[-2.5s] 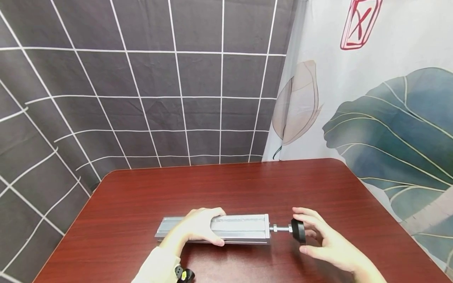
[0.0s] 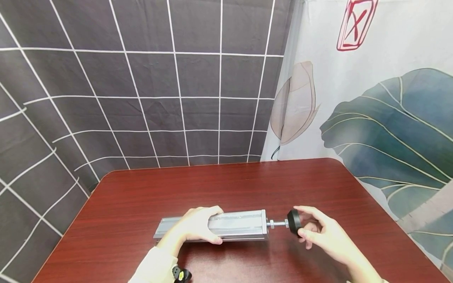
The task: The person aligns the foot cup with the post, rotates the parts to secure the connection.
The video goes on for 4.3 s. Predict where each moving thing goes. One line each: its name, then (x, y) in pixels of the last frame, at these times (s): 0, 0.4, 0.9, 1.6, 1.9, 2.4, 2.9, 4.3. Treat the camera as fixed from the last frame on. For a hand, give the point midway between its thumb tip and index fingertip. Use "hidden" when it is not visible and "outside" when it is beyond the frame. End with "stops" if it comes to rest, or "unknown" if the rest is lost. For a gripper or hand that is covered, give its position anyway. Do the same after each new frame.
right hand: (300, 221) (302, 223) (300, 229) (301, 222) (303, 230) (299, 223) (300, 221) (299, 219)

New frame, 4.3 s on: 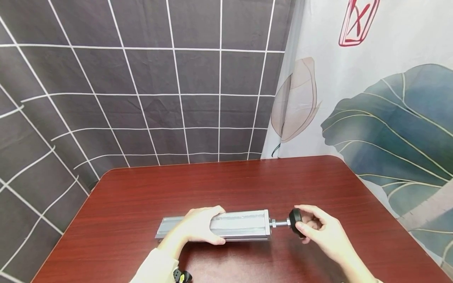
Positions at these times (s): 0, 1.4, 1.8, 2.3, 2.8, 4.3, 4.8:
right hand: (300, 217) (299, 225) (298, 218) (303, 225) (301, 228) (301, 226) (300, 221)

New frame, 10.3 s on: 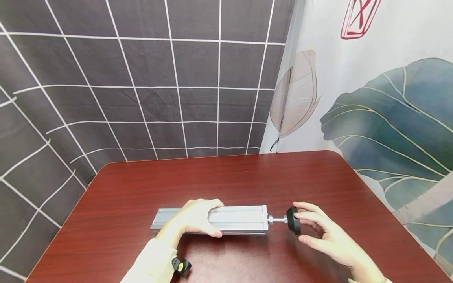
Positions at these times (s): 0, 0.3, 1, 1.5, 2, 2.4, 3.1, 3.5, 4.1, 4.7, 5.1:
right hand: (302, 228) (300, 218) (304, 224) (300, 221) (300, 219) (299, 225) (300, 221) (297, 222) (299, 219) (297, 219) (299, 223)

